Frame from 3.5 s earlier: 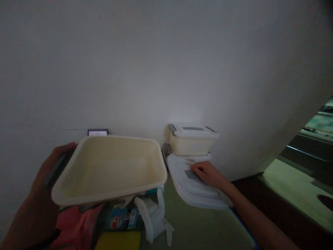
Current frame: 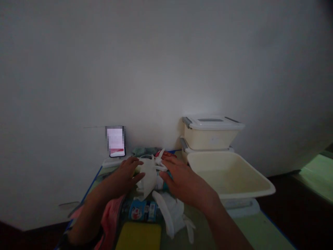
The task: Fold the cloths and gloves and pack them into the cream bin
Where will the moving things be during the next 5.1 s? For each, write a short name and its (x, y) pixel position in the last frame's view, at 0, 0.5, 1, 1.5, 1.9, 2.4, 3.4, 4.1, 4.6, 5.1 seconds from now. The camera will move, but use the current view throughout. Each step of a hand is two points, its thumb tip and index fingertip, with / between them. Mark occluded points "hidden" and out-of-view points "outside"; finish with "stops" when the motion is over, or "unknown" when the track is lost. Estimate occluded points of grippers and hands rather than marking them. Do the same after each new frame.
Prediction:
pink cloth: (109, 219) (109, 219) (109, 219) (109, 219) (109, 219) (109, 219) (139, 191) (149, 180) (155, 181) (131, 197)
green cloth with checkered trim: (111, 181) (111, 181) (111, 181) (111, 181) (111, 181) (111, 181) (111, 181) (111, 181) (111, 181) (110, 192)
left hand: (143, 173)/(144, 165) (146, 180)/(147, 169) (143, 181)/(146, 173) (140, 176)/(143, 172) (137, 186)/(141, 182) (117, 192)/(122, 191) (129, 172)/(129, 169) (145, 163)/(146, 165) (147, 166)/(148, 164) (118, 178)/(121, 175)
right hand: (161, 172)/(158, 163) (160, 180)/(162, 165) (166, 185)/(165, 166) (161, 187)/(163, 166) (162, 188)/(162, 168) (149, 192)/(148, 178) (155, 186)/(152, 175) (166, 177)/(161, 166) (173, 174)/(169, 163) (135, 234)/(127, 216)

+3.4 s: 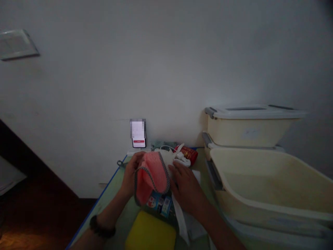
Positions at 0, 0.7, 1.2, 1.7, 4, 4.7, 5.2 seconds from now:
pink cloth: (152, 176) (164, 168) (170, 171) (146, 183) (146, 189) stops
green cloth with checkered trim: (125, 164) (125, 164) (125, 164) (130, 176) (139, 152) (149, 164) (130, 164)
left hand: (146, 158)/(146, 157) (162, 154)/(163, 156) (163, 157)/(165, 156) (138, 165)/(141, 163) (131, 140)/(131, 139) (155, 144)/(154, 143) (150, 142)/(152, 144)
right hand: (171, 179)/(168, 167) (183, 170)/(178, 158) (191, 168)/(186, 156) (147, 219)/(141, 199) (160, 188)/(159, 170) (172, 174)/(176, 153) (159, 144)/(157, 126)

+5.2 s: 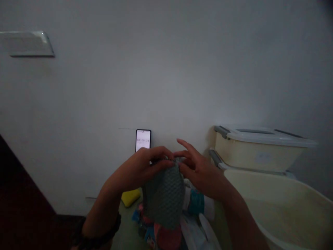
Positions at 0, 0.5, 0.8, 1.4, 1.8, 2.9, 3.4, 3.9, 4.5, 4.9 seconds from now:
green cloth with checkered trim: (164, 194) (166, 205) (178, 193) (218, 185) (211, 187) (211, 171) (190, 161) (194, 163) (203, 157) (197, 161)
left hand: (171, 161)/(172, 163) (181, 163)/(177, 162) (179, 169)/(174, 166) (178, 168)/(175, 137) (180, 166)/(186, 158) (165, 161)/(167, 158) (156, 135)/(157, 138) (163, 152)/(161, 134) (160, 149)/(163, 145) (153, 140)/(152, 134)
right hand: (178, 163)/(174, 142) (185, 181)/(182, 183) (205, 154)/(205, 154) (223, 148)/(220, 156) (228, 143)/(217, 152) (234, 138)/(216, 139) (238, 137)/(230, 129) (223, 147)/(223, 140) (240, 151)/(244, 152) (244, 144)/(249, 137)

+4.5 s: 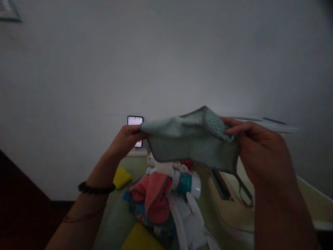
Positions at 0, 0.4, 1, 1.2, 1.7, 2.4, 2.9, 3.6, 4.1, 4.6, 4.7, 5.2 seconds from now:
green cloth with checkered trim: (191, 140) (185, 144) (172, 161) (174, 169) (189, 163) (185, 168) (184, 164) (184, 154) (166, 184) (174, 190) (174, 192) (176, 188)
left hand: (150, 134)/(153, 131) (143, 124)/(142, 118) (165, 135)/(161, 128) (178, 147)/(171, 142) (169, 151)/(165, 142) (172, 150)/(171, 139) (167, 148)/(158, 145) (162, 129)/(161, 122) (159, 124)/(154, 120) (170, 144)/(170, 137) (172, 149)/(171, 142) (168, 149)/(168, 135)
right hand: (227, 133)/(230, 133) (231, 126)/(237, 118) (187, 150)/(184, 134) (181, 154)/(178, 146) (204, 139)/(202, 127) (190, 151)/(189, 150) (197, 142)/(197, 139) (204, 135)/(201, 126) (196, 128)/(195, 132) (186, 141)/(185, 140) (181, 145)/(180, 145) (204, 139)/(202, 130)

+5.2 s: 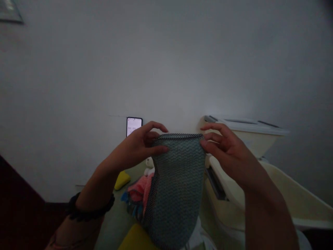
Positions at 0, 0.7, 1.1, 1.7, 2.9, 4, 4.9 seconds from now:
green cloth with checkered trim: (174, 187) (174, 187) (172, 197) (175, 195) (201, 164) (194, 158) (188, 173)
left hand: (167, 150)/(167, 136) (168, 138)/(166, 138) (181, 151)/(182, 150) (183, 158)/(181, 150) (179, 182)/(175, 175) (159, 169)/(167, 156) (183, 166)/(185, 163)
right hand: (201, 141)/(200, 132) (202, 137)/(205, 140) (182, 153)/(183, 153) (193, 149)/(198, 153) (221, 127)/(225, 134) (225, 128)/(230, 131) (206, 136)/(213, 142)

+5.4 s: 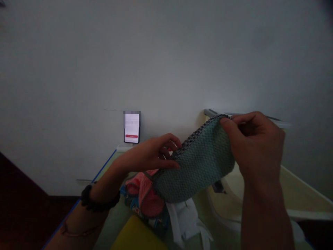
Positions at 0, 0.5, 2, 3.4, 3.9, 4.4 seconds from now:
green cloth with checkered trim: (195, 161) (194, 157) (192, 157) (182, 165) (174, 162) (162, 151)
left hand: (179, 168)/(180, 150) (179, 160)/(177, 147) (168, 159)/(177, 145) (173, 166)/(166, 172) (169, 153)/(172, 156) (166, 139)/(169, 131)
right hand: (222, 119)/(229, 125) (223, 119)/(229, 125) (225, 121)/(231, 114) (204, 129)/(210, 122) (198, 146)/(201, 135) (190, 146)/(189, 139)

